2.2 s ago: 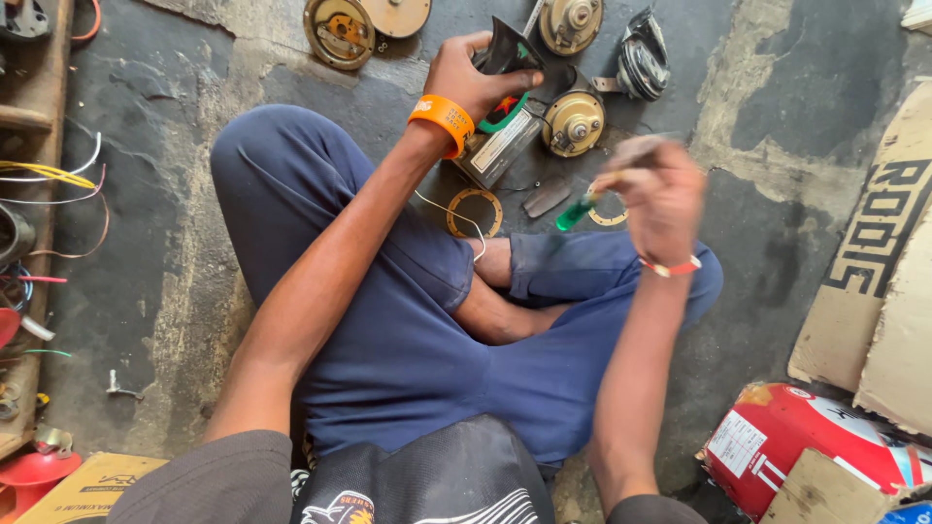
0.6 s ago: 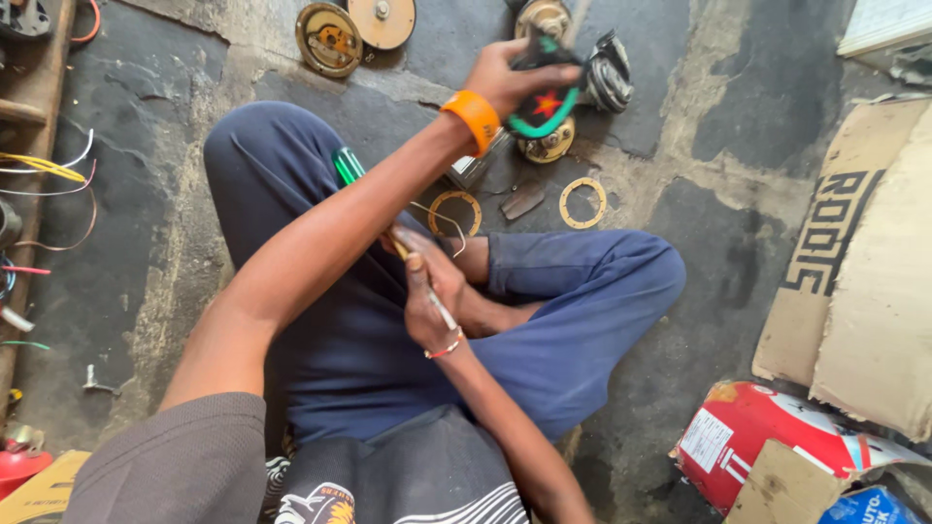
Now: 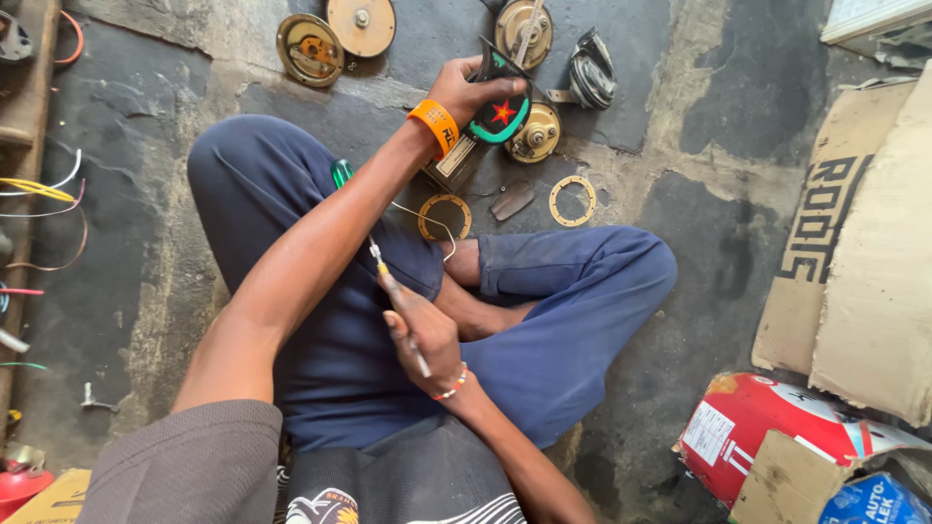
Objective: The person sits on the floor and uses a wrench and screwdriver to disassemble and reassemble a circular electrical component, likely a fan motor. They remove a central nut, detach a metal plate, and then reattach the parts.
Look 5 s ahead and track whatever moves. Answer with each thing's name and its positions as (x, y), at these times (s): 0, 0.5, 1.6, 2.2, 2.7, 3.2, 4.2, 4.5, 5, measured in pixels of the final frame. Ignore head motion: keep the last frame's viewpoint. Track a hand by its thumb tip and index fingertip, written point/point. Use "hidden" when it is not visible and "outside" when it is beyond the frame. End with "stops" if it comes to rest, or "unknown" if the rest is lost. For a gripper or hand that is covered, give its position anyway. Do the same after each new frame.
black horn with green trim and red star: (499, 96) (496, 101) (479, 68) (476, 62) (498, 52) (464, 6) (478, 72) (485, 91) (487, 120)
green-handled screwdriver with yellow shaft: (379, 259) (464, 339) (387, 266) (377, 254) (384, 246) (590, 178) (607, 174) (609, 203) (595, 217)
small silver wrench: (530, 32) (524, 23) hidden hidden hidden hidden (497, 7) (517, 20) (541, 69)
left hand: (519, 86)/(519, 79) (508, 80)/(513, 77) (481, 44)/(487, 42) (480, 39)/(486, 36) (494, 22)/(503, 20) outside (494, 60)/(492, 50) (504, 80)/(502, 74) (515, 98)/(508, 114)
right hand: (388, 313)/(387, 276) (463, 346)/(455, 327) (395, 279)/(389, 291) (378, 266)/(371, 280) (388, 261)/(373, 264) (548, 195)/(544, 196) (578, 174)/(586, 164) (638, 196)/(623, 192) (620, 242)/(616, 225)

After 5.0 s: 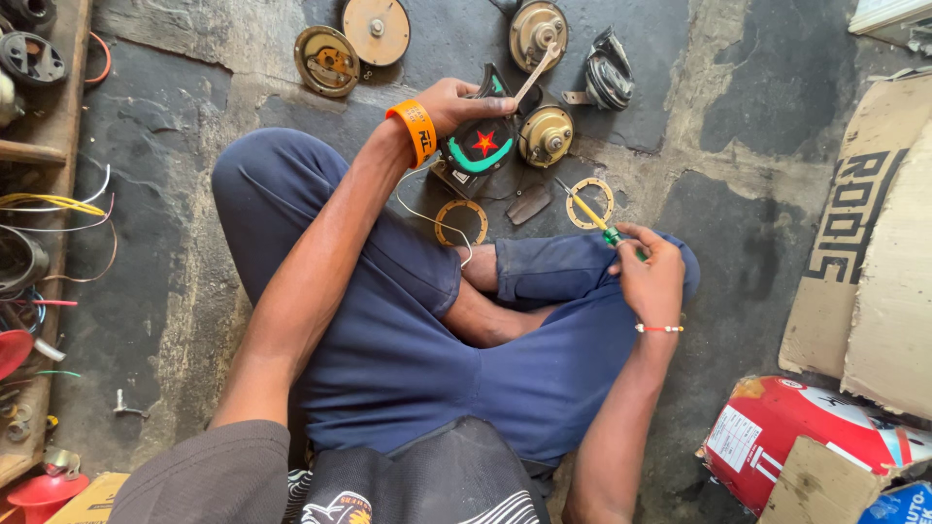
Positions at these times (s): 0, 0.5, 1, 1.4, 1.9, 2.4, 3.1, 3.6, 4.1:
green-handled screwdriver with yellow shaft: (599, 221) (582, 203) (573, 201) (573, 189) (571, 187) (578, 198) (574, 187) (573, 181) (563, 180)
small silver wrench: (536, 74) (538, 78) (534, 81) (538, 90) (538, 83) (545, 94) stops
left hand: (510, 105)/(505, 121) (516, 114)/(507, 124) (513, 119)/(506, 127) (508, 153)/(482, 105) (501, 142)/(490, 103) (501, 156)/(495, 121) (501, 152)/(489, 108) stops
right hand: (624, 247)/(621, 229) (603, 236)/(613, 212) (592, 234)/(600, 207) (595, 225)/(587, 197) (594, 225)/(589, 192) (599, 216)/(596, 201) (583, 216)/(611, 214) (584, 209)/(615, 211) (575, 215)/(587, 186)

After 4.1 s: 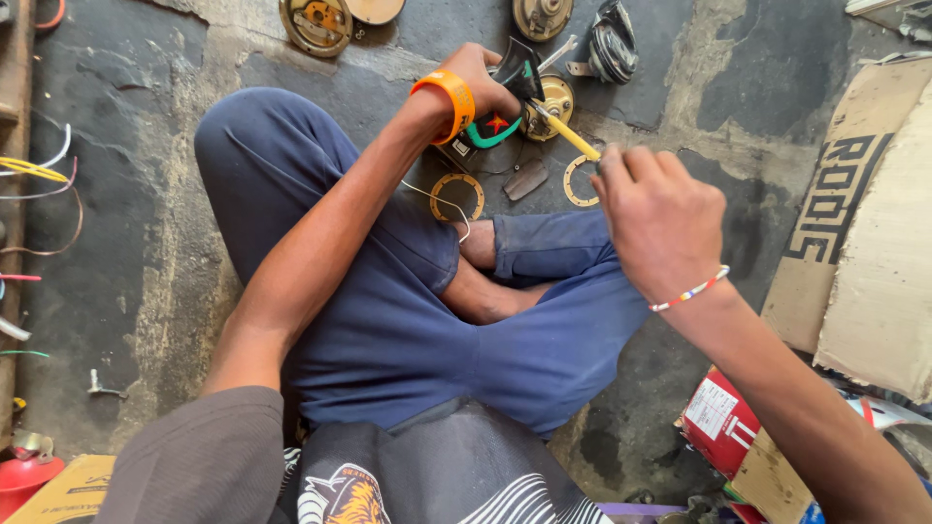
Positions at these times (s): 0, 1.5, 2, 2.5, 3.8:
green-handled screwdriver with yellow shaft: (584, 147) (584, 183) (591, 179) (592, 173) (591, 190)
small silver wrench: (556, 55) (559, 59) (566, 62) (563, 65) (564, 78)
left hand: (513, 112)/(497, 68) (521, 125)/(508, 82) (522, 125)/(514, 87) (522, 127)/(510, 77) (518, 129)/(517, 82)
right hand: (595, 184)/(610, 154) (589, 214)/(607, 199) (604, 202)/(597, 192) (604, 206)/(621, 182) (607, 205)/(602, 211)

